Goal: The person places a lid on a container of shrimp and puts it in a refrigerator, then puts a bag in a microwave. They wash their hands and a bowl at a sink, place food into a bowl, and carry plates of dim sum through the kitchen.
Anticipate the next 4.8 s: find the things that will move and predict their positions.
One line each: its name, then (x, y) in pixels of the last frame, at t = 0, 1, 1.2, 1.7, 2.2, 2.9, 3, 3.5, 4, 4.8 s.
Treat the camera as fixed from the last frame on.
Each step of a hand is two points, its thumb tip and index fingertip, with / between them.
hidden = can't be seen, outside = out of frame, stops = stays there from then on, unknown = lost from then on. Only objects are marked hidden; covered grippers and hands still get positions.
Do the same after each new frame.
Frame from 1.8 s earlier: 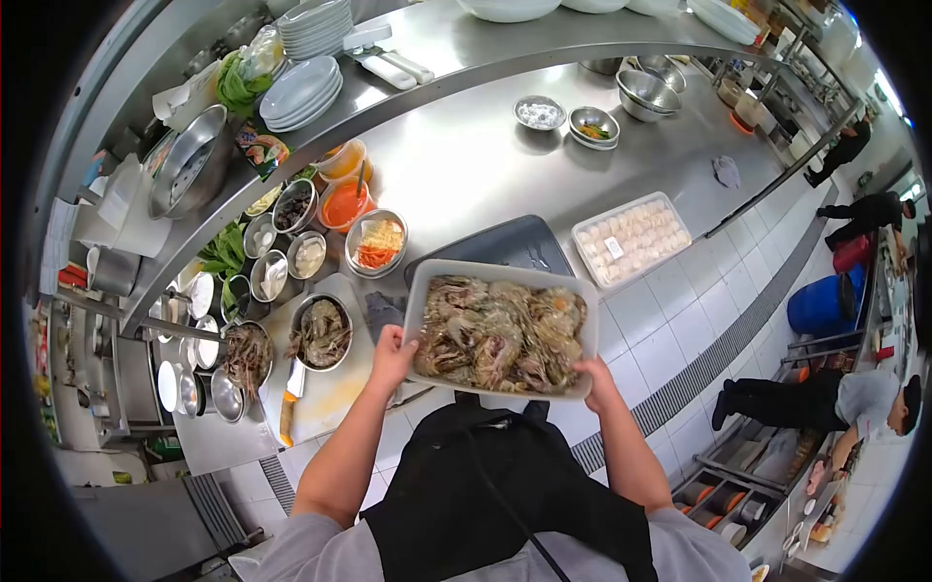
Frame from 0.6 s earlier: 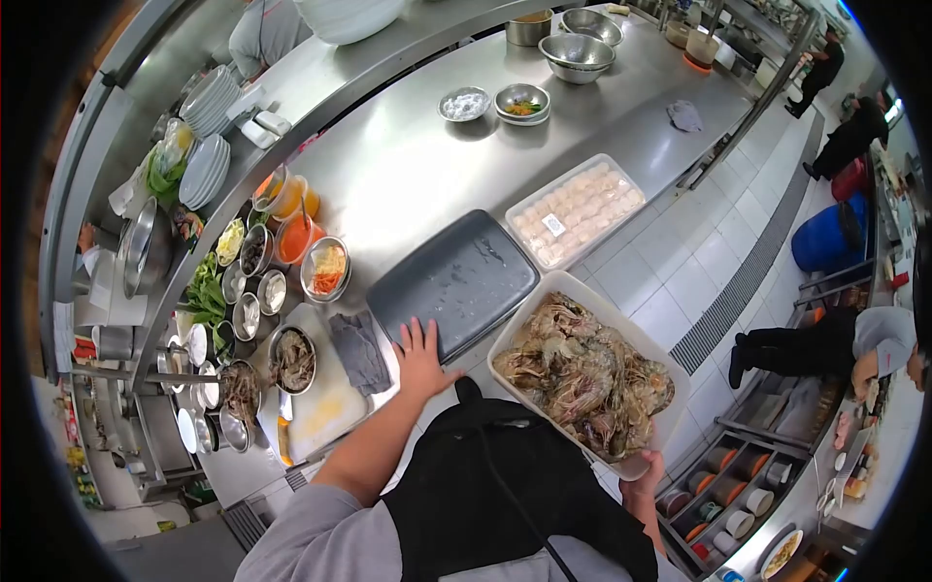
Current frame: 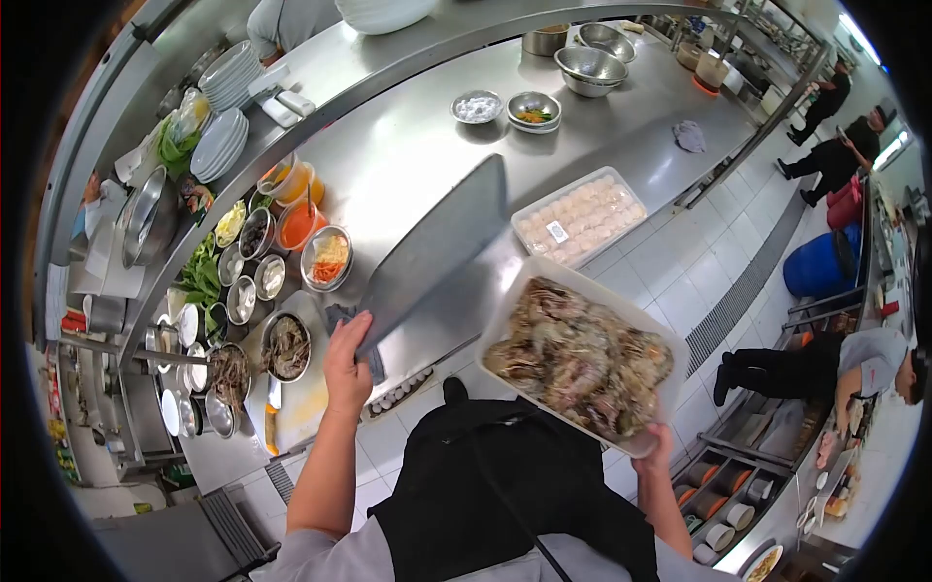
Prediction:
translucent plastic container of shrimp: (580, 356) (451, 303) (448, 302) (448, 304) hidden hidden hidden hidden hidden (778, 498)
dark gray container lid: (434, 250) (448, 296) (448, 297) (449, 299) (447, 300) (457, 312) (463, 315) (478, 317) (533, 365) (784, 484)
left hand: (360, 348)/(370, 316) (362, 289)/(354, 268) (359, 289)/(356, 269) (359, 302)/(356, 277) (356, 305)/(353, 281) (376, 259)/(374, 263) (385, 257)/(382, 259) (391, 336)/(384, 338) (441, 339)/(460, 317) (789, 405)/(776, 419)
right hand: (652, 425)/(649, 395) (544, 306)/(523, 305) (536, 305)/(526, 302) (528, 310)/(527, 294) (526, 318)/(539, 279) (531, 284)/(531, 289) (543, 311)/(536, 316) (562, 316)/(550, 321) (594, 419)/(580, 408) (782, 513)/(793, 482)

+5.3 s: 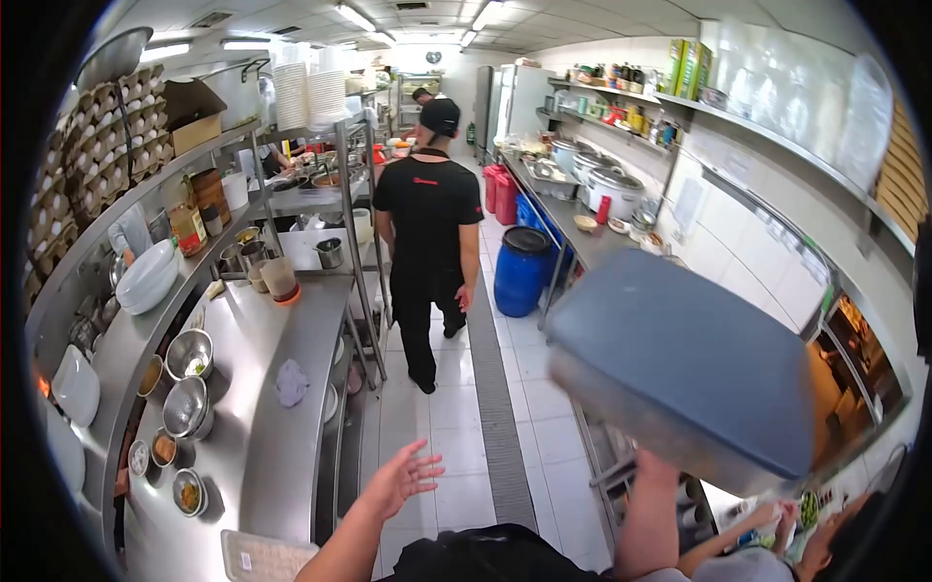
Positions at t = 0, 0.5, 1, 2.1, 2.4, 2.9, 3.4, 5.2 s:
translucent plastic container of shrimp: (670, 407) (695, 268) (612, 150) (549, 117) (536, 109) (525, 100) (501, 94) (470, 85)
dark gray container lid: (684, 349) (711, 236) (616, 134) (548, 108) (537, 102) (524, 94) (499, 87) (466, 80)
left hand: (404, 444)/(427, 435) (386, 415)/(375, 418) (398, 406)/(393, 419) (422, 255)/(419, 261) (430, 217)/(428, 222) (439, 194)/(434, 196) (426, 182)/(424, 185) (425, 142)/(425, 143)
right hand: (700, 408)/(682, 381) (709, 275)/(707, 269) (613, 158)/(620, 148) (547, 119)/(554, 115) (536, 114)/(538, 109) (524, 103)/(527, 100) (502, 96)/(503, 94) (473, 88)/(472, 84)

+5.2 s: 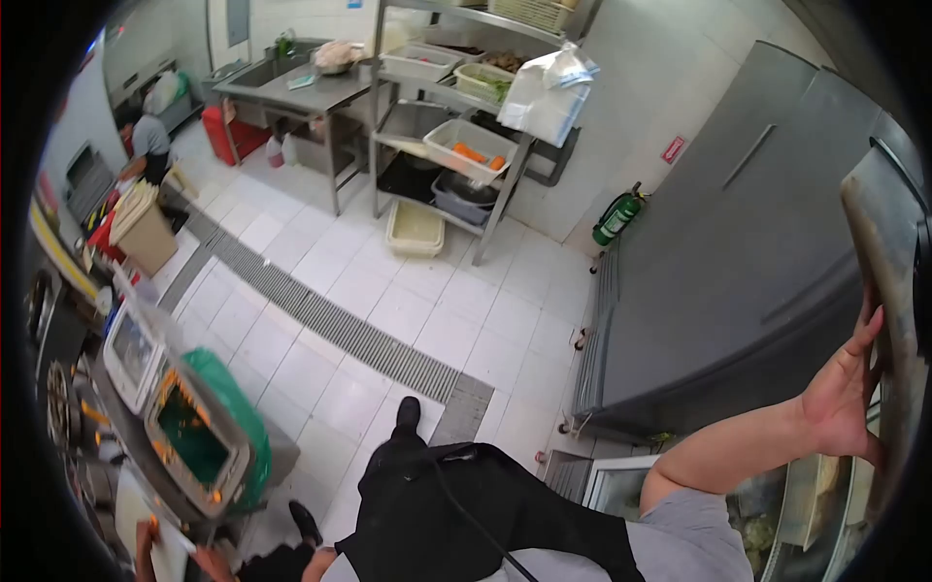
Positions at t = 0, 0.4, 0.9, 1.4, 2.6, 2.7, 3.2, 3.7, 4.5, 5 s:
translucent plastic container of shrimp: (888, 313) (844, 213) (812, 175) (766, 117) (772, 63) (779, 72) (793, 100) hidden hidden hidden
dark gray container lid: (900, 182) (841, 145) (823, 145) (787, 104) (779, 42) (786, 49) (797, 89) hidden hidden hidden
gray steel refrigerator door: (699, 189) (699, 189) (699, 189) (741, 180) (680, 108) (669, 100) (652, 83) (653, 100) (693, 187) hidden
left hand: (247, 530)/(248, 531) (422, 215)/(419, 202) (692, 159)/(696, 152) (743, 162)/(733, 158) (643, 76)/(649, 84) (640, 75)/(646, 79) (626, 84)/(631, 86) (621, 83)/(626, 86) (738, 164)/(737, 168) unknown
right hand: (876, 475)/(906, 320) (858, 297)/(854, 222) (798, 173)/(827, 186) (733, 92)/(770, 113) (756, 63)/(781, 90) (765, 72)/(791, 101) (782, 104)/(793, 99) (657, 210)/(669, 211) (439, 360)/(422, 361) unknown

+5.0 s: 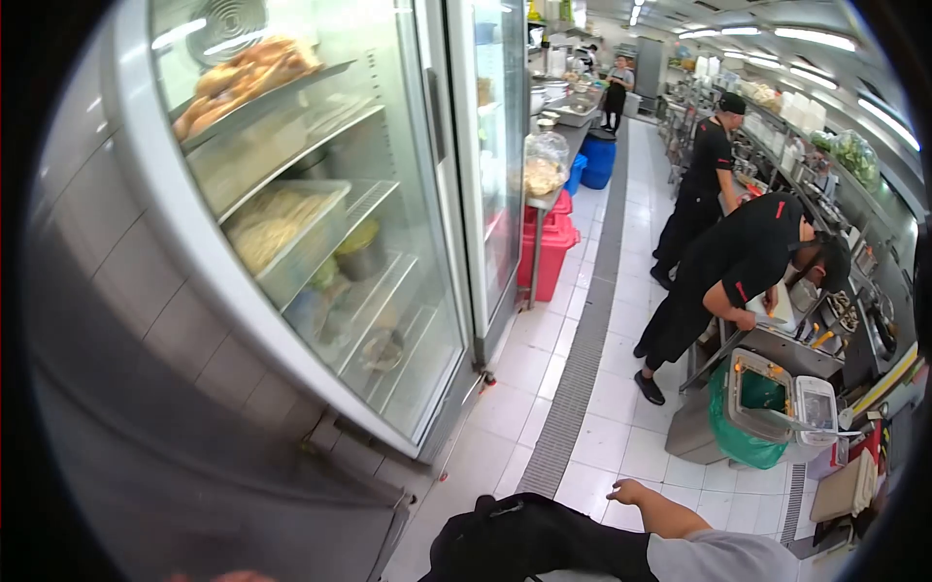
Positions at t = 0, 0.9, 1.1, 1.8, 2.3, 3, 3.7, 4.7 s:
glass refrigerator door: (495, 160) (495, 160) (495, 160) (495, 160) (455, 122) (415, 95) (447, 125) hidden
black microwave door: hidden hidden hidden (454, 63) (454, 63) (491, 56) (475, 72) (475, 72)
small clear plastic bag: hidden hidden hidden hidden hidden hidden (427, 71) (582, 111)

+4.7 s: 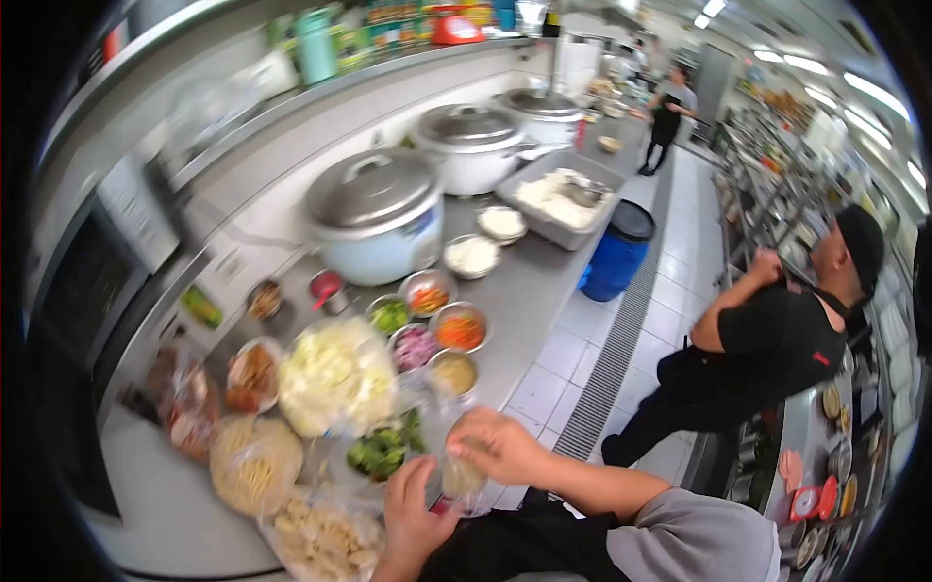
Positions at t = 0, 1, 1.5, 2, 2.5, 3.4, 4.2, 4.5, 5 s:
small clear plastic bag: (462, 473) (630, 276) (676, 243) (693, 213) (729, 194) (722, 138) (716, 118) (728, 118) (714, 104)
portion of yellow noodles: (463, 477) (587, 316) (633, 279) (657, 252) (700, 230) (703, 160) (700, 139) (723, 145) (702, 121)
left hand: (450, 491)/(431, 468) (623, 262)/(623, 265) (670, 230)/(668, 231) (691, 207)/(690, 209) (724, 187)/(724, 187) (718, 135)/(718, 136) (715, 117)/(715, 118) (724, 111)/(725, 111) (712, 99)/(711, 100)
right hand: (456, 446)/(456, 442) (700, 489)/(693, 495) (709, 387)/(707, 394) (739, 306)/(739, 313) (744, 303)/(744, 311) (741, 233)/(742, 237) (728, 132)/(725, 134) (732, 123)/(730, 124) (716, 108)/(716, 108)

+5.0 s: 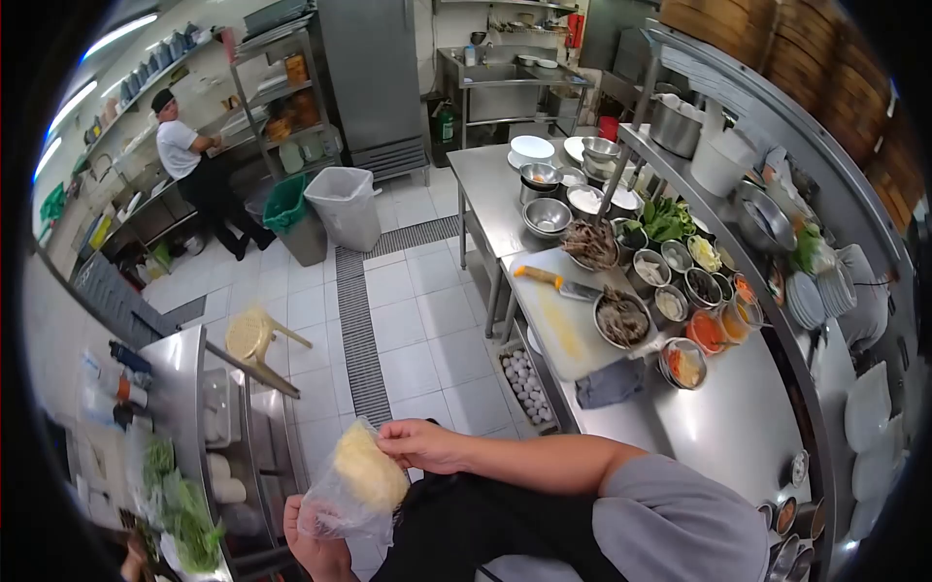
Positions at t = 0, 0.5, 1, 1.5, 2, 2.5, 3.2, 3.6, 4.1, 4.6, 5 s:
small clear plastic bag: (357, 483) (453, 185) (523, 115) (397, 113) (366, 145) (360, 162) hidden hidden hidden hidden hidden
portion of yellow noodles: (370, 469) (491, 234) (554, 153) (539, 158) (539, 158) (539, 158) hidden hidden hidden hidden hidden
left hand: (311, 501)/(316, 497) (390, 146)/(397, 139) (315, 304)/(312, 306) (363, 146)/(365, 138) (356, 147)/(354, 148) (361, 156)/(359, 160) (479, 65)/(482, 65) (484, 48)/(485, 51) (482, 61)/(485, 63) stops
right hand: (384, 434)/(384, 440) (483, 175)/(464, 165) (539, 101)/(541, 106) (388, 117)/(390, 118) (480, 136)/(484, 143) (520, 157)/(523, 162) (517, 98)/(519, 101) (511, 67)/(511, 69) (501, 58)/(502, 59) (486, 53)/(491, 52) (492, 56)/(491, 59)

